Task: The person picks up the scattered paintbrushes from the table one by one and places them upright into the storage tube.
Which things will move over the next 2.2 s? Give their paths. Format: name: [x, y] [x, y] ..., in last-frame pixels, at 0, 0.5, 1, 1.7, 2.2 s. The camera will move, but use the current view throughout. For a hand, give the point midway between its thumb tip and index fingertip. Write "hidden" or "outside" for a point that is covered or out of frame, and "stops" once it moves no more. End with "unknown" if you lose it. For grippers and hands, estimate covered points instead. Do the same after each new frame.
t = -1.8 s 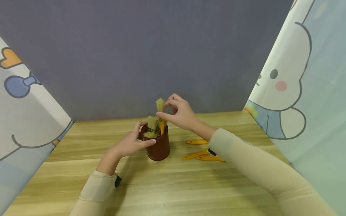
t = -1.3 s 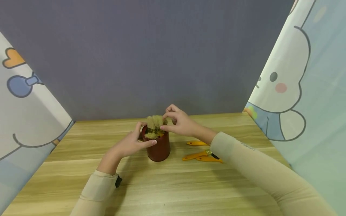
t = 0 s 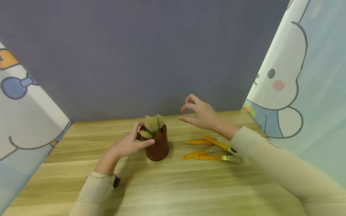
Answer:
orange-handled paintbrush: [218, 145] [218, 145] [218, 145] [230, 134] [195, 112]
right hand: [180, 118] [214, 135] [232, 155] [236, 135] [201, 110]

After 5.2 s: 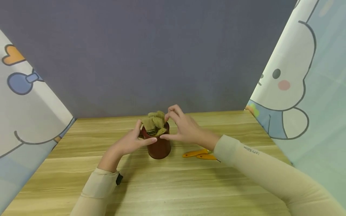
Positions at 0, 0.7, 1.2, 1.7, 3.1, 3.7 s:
orange-handled paintbrush: [207, 143] [207, 143] [207, 143] [207, 143] [216, 139] [212, 119]
right hand: [160, 132] [157, 120] [163, 117] [200, 121] [222, 139] [212, 115]

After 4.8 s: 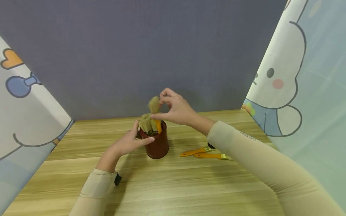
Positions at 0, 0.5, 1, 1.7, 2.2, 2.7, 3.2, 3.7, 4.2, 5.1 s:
orange-handled paintbrush: [157, 115] [153, 120] [152, 124] [150, 126] hidden hidden hidden hidden hidden hidden
orange-handled paintbrush: [215, 156] [215, 156] [215, 156] [215, 156] [215, 156] [215, 156] [215, 156] [229, 157] [232, 161] [181, 104]
right hand: [154, 114] [150, 120] [151, 128] [151, 128] [175, 121] [212, 145] [229, 161] [229, 162] [231, 157] [181, 98]

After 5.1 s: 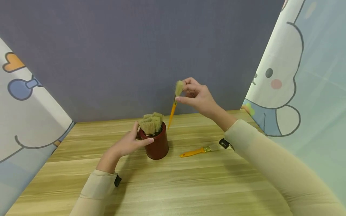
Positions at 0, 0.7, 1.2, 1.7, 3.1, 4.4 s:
orange-handled paintbrush: [175, 104] [163, 119] [161, 123] [160, 123] hidden hidden
left hand: [145, 137] [145, 137] [146, 134] [147, 134] [146, 132] [145, 130]
right hand: [178, 98] [165, 115] [160, 123] [160, 126] [211, 148] [212, 154]

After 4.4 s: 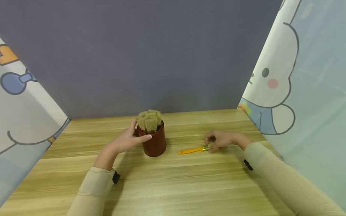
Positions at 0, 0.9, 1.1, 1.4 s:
orange-handled paintbrush: [198, 149] [196, 142] [194, 136] [185, 118]
right hand: [210, 152] [206, 140] [199, 131] [189, 114]

